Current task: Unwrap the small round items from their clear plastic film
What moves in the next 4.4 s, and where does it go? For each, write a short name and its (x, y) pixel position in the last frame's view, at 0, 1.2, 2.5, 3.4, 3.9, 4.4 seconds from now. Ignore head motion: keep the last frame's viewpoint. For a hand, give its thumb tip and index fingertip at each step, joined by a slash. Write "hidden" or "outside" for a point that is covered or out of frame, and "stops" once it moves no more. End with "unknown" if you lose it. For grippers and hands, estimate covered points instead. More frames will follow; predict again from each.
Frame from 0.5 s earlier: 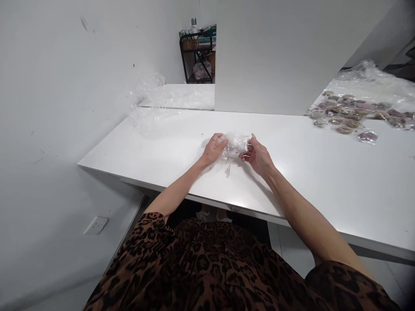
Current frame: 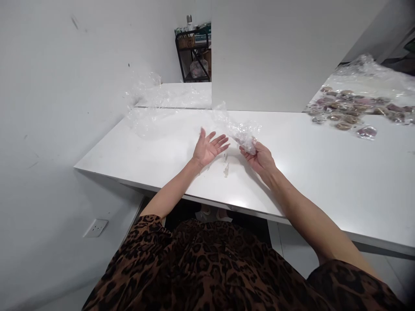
clear plastic film: (241, 134) (224, 170) (226, 150) (207, 120) (206, 96) hidden
small round pinkish-brown item: hidden hidden hidden (236, 161) (236, 161) (225, 155)
left hand: (203, 127)/(216, 132) (213, 129)/(214, 138) (221, 90)/(229, 99) (178, 16)/(182, 28) outside unknown
right hand: (248, 137)/(249, 139) (232, 144)/(232, 145) (244, 138)/(239, 143) (274, 130)/(268, 136) (246, 142)/(246, 139) (221, 158)/(220, 148)

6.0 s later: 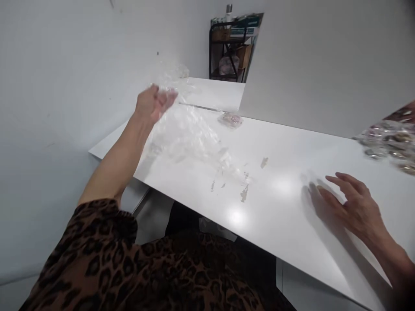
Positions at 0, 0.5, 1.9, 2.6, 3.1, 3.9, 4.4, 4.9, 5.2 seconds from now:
clear plastic film: (185, 134) (144, 76) hidden hidden hidden hidden hidden hidden hidden
clear plastic film: (231, 119) (231, 119) (251, 166) (243, 167) (238, 170) (250, 161) (254, 151) (252, 133) (267, 114)
small round pink item: hidden hidden hidden hidden hidden (255, 164) (269, 168) (257, 165) (257, 165)
small round tan item: hidden hidden hidden hidden hidden (250, 179) (262, 185) (266, 184) (266, 184)
left hand: (155, 84)/(161, 86) (193, 89)/(177, 84) (257, 159)/(250, 160) (232, 144)/(233, 155) (240, 156)/(235, 152) (271, 126)/(262, 140) (290, 94)/(297, 111) (285, 50)/(284, 76) outside
right hand: (321, 193)/(321, 177) (316, 192)/(311, 180) (271, 165)/(275, 172) (268, 174)/(264, 176) (240, 189)/(236, 178) (287, 157)/(270, 163) (298, 158)/(273, 161) (283, 164)/(290, 155) (289, 163)/(297, 156)

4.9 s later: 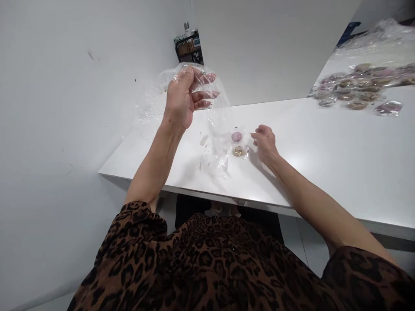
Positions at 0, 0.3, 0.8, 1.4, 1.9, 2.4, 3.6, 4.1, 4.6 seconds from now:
clear plastic film: (213, 117) (215, 100) (213, 111) (194, 139) (175, 159) (175, 158) (173, 157) (161, 133) hidden
small round pink item: (237, 136) (237, 136) (237, 136) (237, 136) (237, 136) (228, 143) hidden hidden hidden
small round tan item: (239, 151) (239, 151) (239, 151) (239, 151) (238, 155) (221, 153) hidden hidden hidden
left hand: (190, 60)/(199, 73) (174, 22)/(190, 35) (171, 45)/(191, 60) (190, 138)/(186, 143) (170, 156)/(169, 161) (169, 159)/(170, 162) (169, 159)/(166, 162) (157, 127)/(155, 133) (191, 116)/(184, 112)
right hand: (250, 134)/(255, 126) (252, 131)/(258, 125) (227, 150)/(227, 123) (227, 140)/(227, 136) (235, 156)/(249, 153) (219, 151)/(225, 143) unknown

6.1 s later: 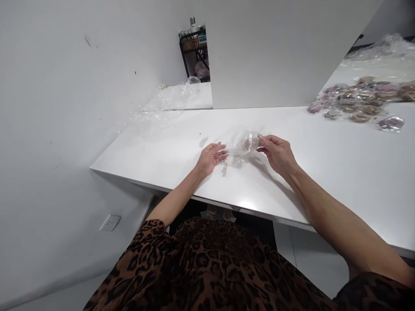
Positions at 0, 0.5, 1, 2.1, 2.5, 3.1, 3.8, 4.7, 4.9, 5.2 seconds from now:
clear plastic film: (244, 145) (244, 157) (249, 155) (222, 146) (223, 142) (208, 154) (219, 146) (223, 142) stops
small round brownish items: hidden (246, 169) (240, 164) (243, 158) (244, 155) (237, 164) (216, 140) (226, 142) (223, 147) (214, 150)
left hand: (224, 142)/(219, 147) (206, 147)/(200, 145) (255, 152)/(246, 155) (216, 123)/(221, 132) (188, 128)/(198, 131) (228, 169)/(230, 156) (210, 144)/(208, 141) (195, 136)/(196, 140) (193, 132)/(196, 136) (203, 117)/(205, 123)
right hand: (258, 137)/(260, 144) (289, 125)/(292, 131) (299, 119)/(295, 124) (235, 157)/(238, 146) (247, 151)/(258, 152) (240, 152)/(245, 151) (228, 143)/(232, 142) (241, 137)/(253, 140) (244, 138)/(253, 140) (247, 133)/(252, 137)

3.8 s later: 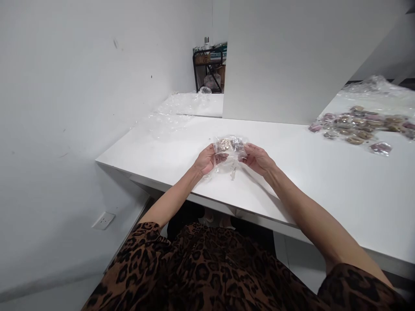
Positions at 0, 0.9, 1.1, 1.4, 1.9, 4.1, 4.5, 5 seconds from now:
clear plastic film: (230, 151) (233, 148) (231, 147) (233, 146) (230, 170) hidden hidden hidden
small round brownish items: (230, 145) (238, 147) (234, 152) (229, 153) hidden (250, 153) (245, 165) (243, 168)
left hand: (223, 148)/(221, 145) (209, 139)/(210, 143) (208, 135)/(211, 139) (223, 122)/(223, 128) (234, 168)/(239, 168) unknown
right hand: (243, 148)/(244, 148) (253, 144)/(262, 149) (255, 146)/(262, 149) (258, 142)/(262, 146) (263, 139)/(266, 144) (243, 158)/(249, 147) (234, 173)/(239, 153) (239, 162)/(238, 155)

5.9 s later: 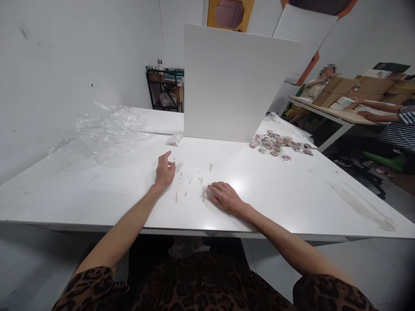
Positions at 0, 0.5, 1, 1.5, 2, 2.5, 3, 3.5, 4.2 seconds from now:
small plastic-wrapped bundle: (175, 140) (175, 140) (175, 140) (175, 140) (175, 140) (175, 140) (175, 140) (175, 140) (189, 147)
left hand: (173, 163)/(171, 152) (171, 163)/(170, 152) (171, 163)/(171, 153) (171, 163)/(171, 154) (171, 163)/(171, 154) (171, 163)/(171, 154) (170, 164)/(171, 155) (177, 139)/(170, 130) (190, 145)/(186, 143)
right hand: (209, 197)/(207, 190) (219, 195)/(215, 191) (249, 171)/(249, 173) (248, 163)/(247, 161) (214, 179)/(211, 178) (200, 178)/(196, 179) (210, 171)/(207, 174) (206, 173)/(204, 176) (210, 167)/(209, 170)

